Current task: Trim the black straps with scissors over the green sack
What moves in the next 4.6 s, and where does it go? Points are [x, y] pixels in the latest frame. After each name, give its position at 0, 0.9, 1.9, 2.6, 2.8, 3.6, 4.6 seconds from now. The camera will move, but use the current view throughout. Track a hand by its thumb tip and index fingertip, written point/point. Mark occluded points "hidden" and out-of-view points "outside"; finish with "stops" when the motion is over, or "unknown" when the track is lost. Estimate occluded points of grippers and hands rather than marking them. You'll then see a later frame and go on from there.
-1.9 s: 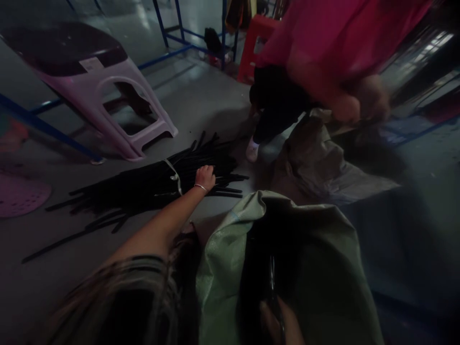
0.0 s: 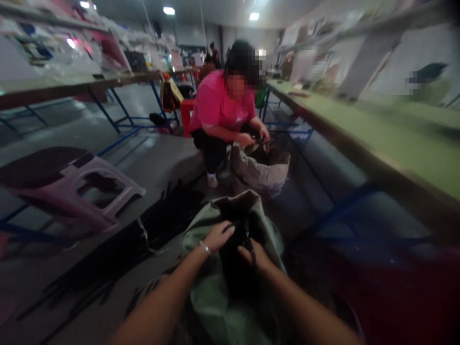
black-handled scissors: hidden [241, 251] [241, 252] [243, 252] [244, 251] [240, 259] [240, 263]
handful of black straps: [229, 229] [227, 232] [226, 234] [229, 237] [229, 234] [230, 238] [230, 245]
left hand: [234, 230]/[234, 231] [230, 234]/[231, 235] [227, 235]/[227, 239] [229, 241]/[228, 241] [228, 238]/[226, 241] [231, 241]/[230, 245] [231, 248]/[231, 249]

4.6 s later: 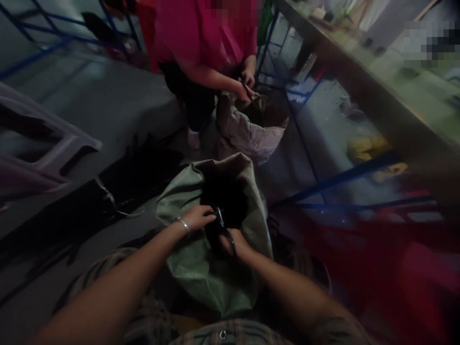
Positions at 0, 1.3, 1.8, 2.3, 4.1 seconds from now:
left hand: [215, 216]/[214, 216] [205, 219]/[206, 217] [211, 216]/[211, 216] [213, 216]/[213, 216] [212, 211]/[213, 211]
right hand: [218, 239]/[220, 244] [206, 241]/[212, 248] [212, 237]/[219, 245] [214, 238]/[221, 247] unknown

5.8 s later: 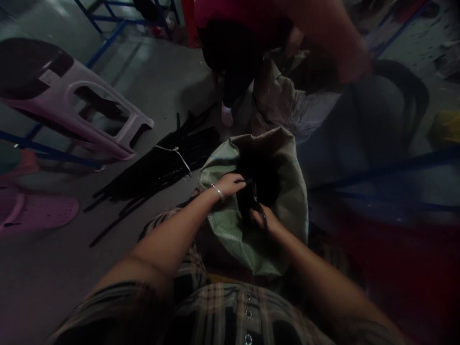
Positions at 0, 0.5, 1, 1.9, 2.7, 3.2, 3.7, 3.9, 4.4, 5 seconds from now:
left hand: [244, 184]/[245, 184] [249, 191]/[249, 192] [246, 187]/[246, 188] [245, 187]/[244, 188] [248, 187]/[249, 186] [252, 189]/[252, 190] [252, 187]/[252, 189] [251, 188]/[250, 190] [247, 190]/[247, 189] [247, 184]/[247, 184]

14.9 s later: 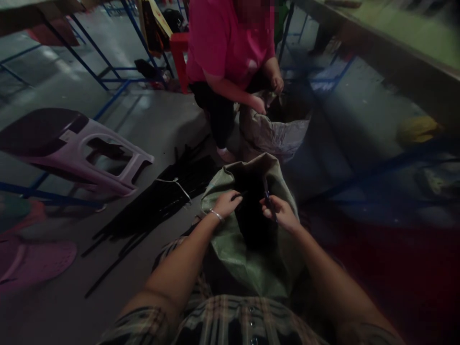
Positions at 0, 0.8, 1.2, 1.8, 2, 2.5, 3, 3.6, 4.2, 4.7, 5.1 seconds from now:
black-handled scissors: [269, 198] [254, 214] [256, 216] stops
handful of black straps: [239, 196] [239, 195] [244, 201] [243, 204] [243, 204] [244, 204] [245, 206] [242, 205] [245, 206] [242, 205] [241, 205]
left hand: [242, 198]/[242, 196] [243, 196]/[243, 198] [247, 203]/[248, 205] [244, 207]/[245, 206] [245, 207]/[246, 207] [243, 206]/[244, 206] [247, 209]/[247, 209] [243, 207]/[244, 206] [247, 210]/[247, 209] [244, 208]/[244, 208] [243, 207]/[243, 208]
right hand: [264, 211]/[262, 203] [253, 222]/[252, 220] [251, 223]/[254, 224] [253, 227]/[257, 232] [253, 227]/[257, 233] [252, 226]/[255, 231] [250, 229]/[250, 229] [252, 227]/[256, 232] [250, 231]/[249, 228] [252, 228]/[254, 232] [252, 227]/[256, 232]

